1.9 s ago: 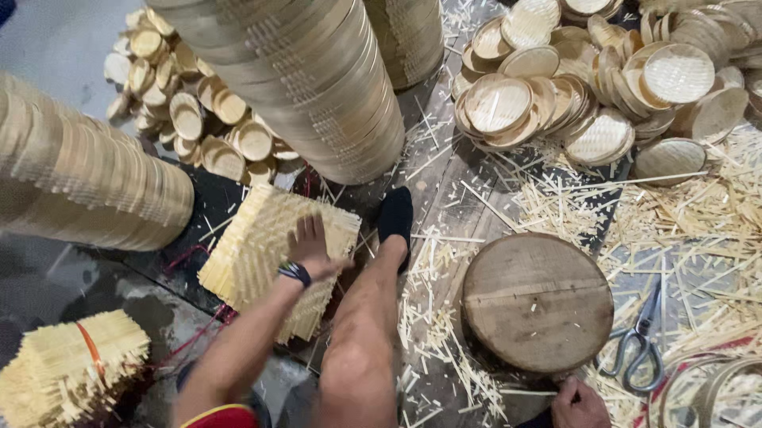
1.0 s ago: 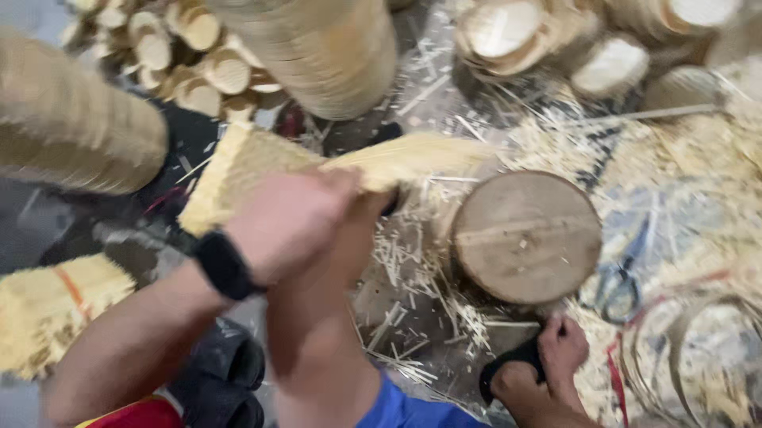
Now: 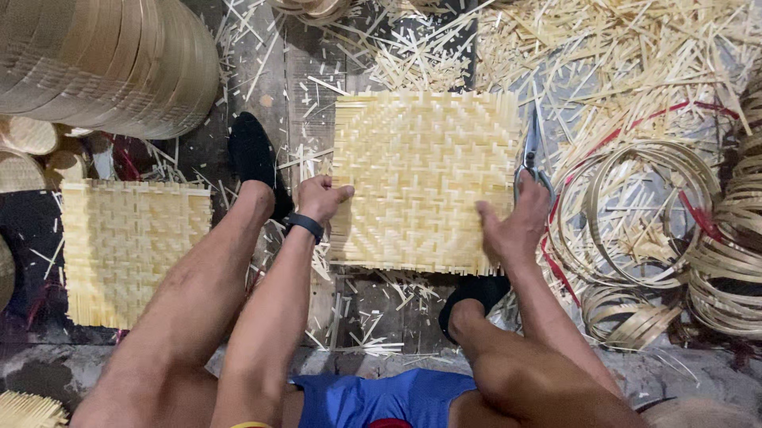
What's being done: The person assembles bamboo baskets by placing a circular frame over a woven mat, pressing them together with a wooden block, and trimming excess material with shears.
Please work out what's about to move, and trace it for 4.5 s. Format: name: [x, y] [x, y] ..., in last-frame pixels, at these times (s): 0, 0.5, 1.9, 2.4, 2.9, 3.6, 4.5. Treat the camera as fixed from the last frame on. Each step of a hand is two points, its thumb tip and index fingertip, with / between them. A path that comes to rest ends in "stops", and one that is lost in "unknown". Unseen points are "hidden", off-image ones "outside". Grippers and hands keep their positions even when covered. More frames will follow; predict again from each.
square woven bamboo mat: [423, 182] [477, 188] [449, 178] [421, 179] [414, 177] [453, 159] [453, 159]
thin bamboo hoop: hidden hidden hidden hidden [660, 218] outside [599, 256]
left hand: [350, 191]/[341, 189] [447, 253]/[449, 244] [382, 210]/[379, 212] [352, 193]/[337, 183] [354, 190]/[324, 170] [435, 160]/[405, 118] [465, 163]/[479, 186]
right hand: [477, 207]/[506, 180] [430, 230]/[435, 194] [431, 229]/[432, 193] [432, 222]/[435, 186] [606, 246]/[611, 243] outside [530, 206]/[626, 165]

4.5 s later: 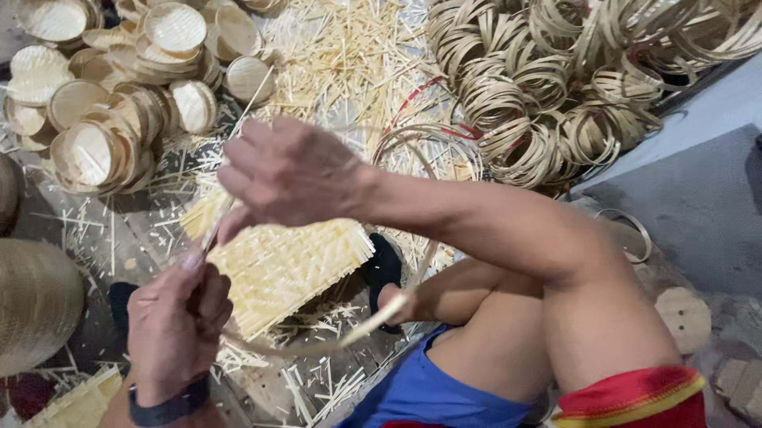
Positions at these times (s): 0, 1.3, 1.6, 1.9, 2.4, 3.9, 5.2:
thin bamboo hoop: [321, 240] [297, 248] [262, 211] [223, 204] [231, 199] [269, 244] [283, 255]
left hand: [187, 247]/[222, 253] [158, 226]/[193, 252] [127, 246]/[153, 269] [110, 254]/[130, 270] [131, 268]/[150, 276] [141, 275]/[159, 299] [226, 302]/[218, 299]
right hand: [224, 243]/[273, 188] [224, 198]/[276, 187] [268, 113]/[285, 118] [318, 109]/[305, 134] [341, 133]/[330, 155] [316, 159]/[334, 176] [330, 221]/[333, 216]

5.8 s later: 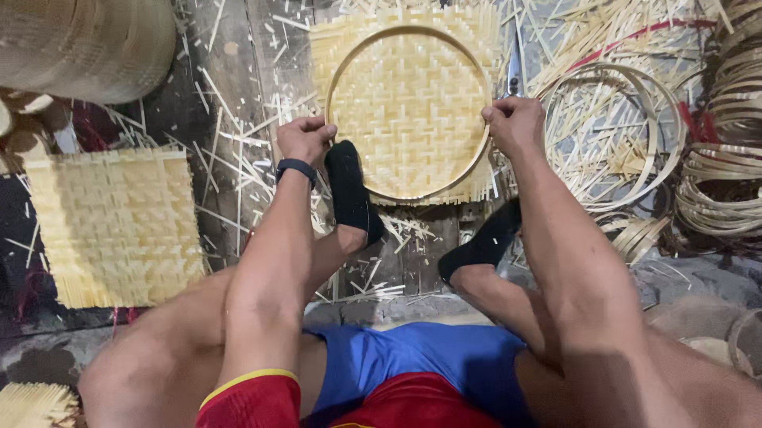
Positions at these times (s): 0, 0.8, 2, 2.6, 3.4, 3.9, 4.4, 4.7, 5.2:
square woven bamboo mat: [405, 107] [409, 106] [414, 125] [406, 131] [399, 90] [384, 129] [400, 120] [399, 137] [392, 134]
round wooden mold block: hidden hidden hidden hidden hidden hidden [400, 119] [399, 136] [392, 133]
thin bamboo hoop: [408, 113] [412, 119] [413, 130] [405, 133] [399, 93] [384, 129] [400, 119] [399, 136] [392, 133]
metal shears: [514, 74] [514, 74] [514, 74] [514, 74] [514, 74] [514, 74] [514, 74] [504, 101] [513, 96]
left hand: [333, 128]/[327, 121] [387, 59]/[372, 30] [412, 30]/[392, 63] [361, 50]/[352, 80] [291, 93]/[294, 122] [300, 113]/[321, 116] [288, 83]/[326, 92] [360, 100]/[327, 93] [441, 114]/[383, 75]
right hand: [487, 111]/[493, 107] [373, 204]/[374, 148] [468, 53]/[468, 75] [467, 52]/[461, 84] [604, 58]/[617, 75] [468, 105]/[446, 118] [502, 88]/[477, 97] [490, 126]/[487, 134] [500, 140]/[529, 116]

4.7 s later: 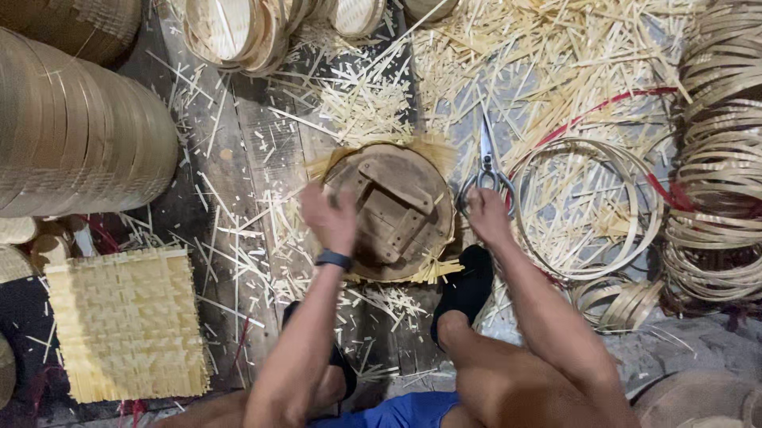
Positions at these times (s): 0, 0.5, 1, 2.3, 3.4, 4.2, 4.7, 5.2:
square woven bamboo mat: [387, 214] [379, 213] [371, 214] stops
round wooden mold block: [387, 213] [379, 212] [371, 214] stops
thin bamboo hoop: [387, 213] [379, 212] [371, 214] stops
metal shears: [488, 166] [495, 163] [494, 164] [439, 178] [462, 182] [434, 167] [442, 171] [435, 168]
left hand: [345, 186]/[316, 181] [424, 191]/[364, 164] [416, 208]/[371, 167] [405, 231]/[394, 180] [417, 231]/[381, 191] [403, 254]/[390, 203] [384, 270]/[394, 221] [411, 221]/[371, 176]
right hand: [476, 192]/[476, 197] [488, 205]/[514, 180] [491, 204]/[511, 178] [447, 190]/[468, 181] [467, 195]/[486, 194] [454, 181]/[466, 174] [457, 183]/[475, 182] [457, 184]/[470, 181]

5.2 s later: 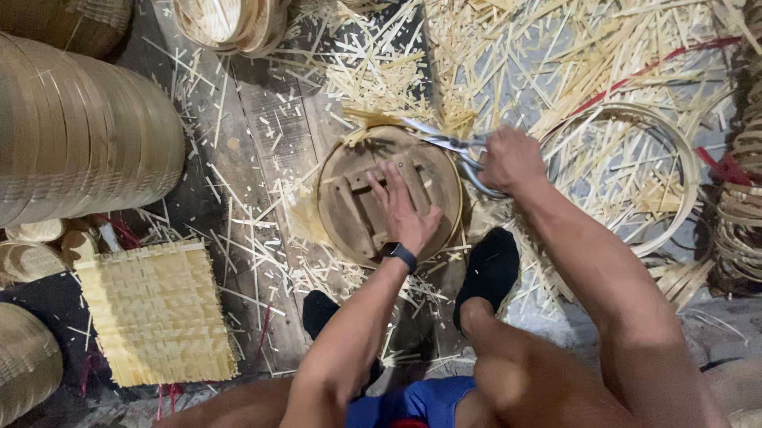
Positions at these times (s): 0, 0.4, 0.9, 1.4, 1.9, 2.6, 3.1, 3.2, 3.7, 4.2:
metal shears: [460, 146] [460, 146] [460, 146] [472, 157] [460, 148] [485, 155] [490, 157] [487, 160] [490, 154] [466, 154]
left hand: [433, 205]/[388, 160] [431, 224]/[405, 167] [420, 240]/[418, 179] [434, 189]/[384, 173] [437, 213]/[398, 174] [418, 247]/[412, 193] [403, 252]/[413, 202] [405, 247]/[414, 205] [390, 256]/[412, 218] [390, 247]/[416, 227]
right hand: [485, 162]/[500, 158] [479, 164]/[499, 148] [475, 162]/[502, 158] [476, 173]/[506, 160] [469, 166]/[499, 146] [507, 166]/[521, 164] [500, 170]/[518, 164] [494, 171]/[511, 153] [500, 167]/[523, 155] [489, 166]/[501, 163]

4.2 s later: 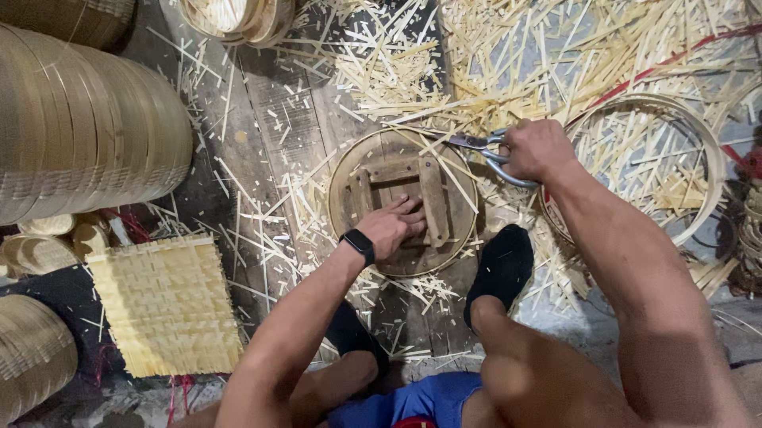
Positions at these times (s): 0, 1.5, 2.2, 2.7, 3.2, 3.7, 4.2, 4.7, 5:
square woven bamboo mat: [402, 202] [408, 208] [400, 207] [404, 208] [412, 174] [410, 177] [399, 162] [318, 150] [365, 178]
round wooden mold block: [402, 202] [406, 202] [406, 202] [406, 202] [406, 202] [405, 185] [411, 192] [464, 196] [449, 153]
thin bamboo hoop: [402, 202] [408, 208] [400, 207] [404, 208] [412, 174] [410, 177] [404, 167] [318, 150] [365, 178]
metal shears: [482, 145] [500, 118] stops
left hand: [402, 240]/[429, 220] [433, 135]/[422, 128] [344, 174]/[334, 174] [341, 232]/[344, 241] [386, 242]/[382, 242] [359, 222]/[350, 223] [365, 231]/[343, 196] [215, 157]/[248, 171] [273, 156]/[287, 160]
right hand: [506, 158]/[519, 154] [473, 189]/[479, 190] [465, 217]/[472, 214] [468, 218]/[473, 219] [475, 208]/[478, 210] [462, 194]/[478, 176] [422, 185]/[416, 168] [531, 186]/[498, 171] [487, 184]/[446, 187]

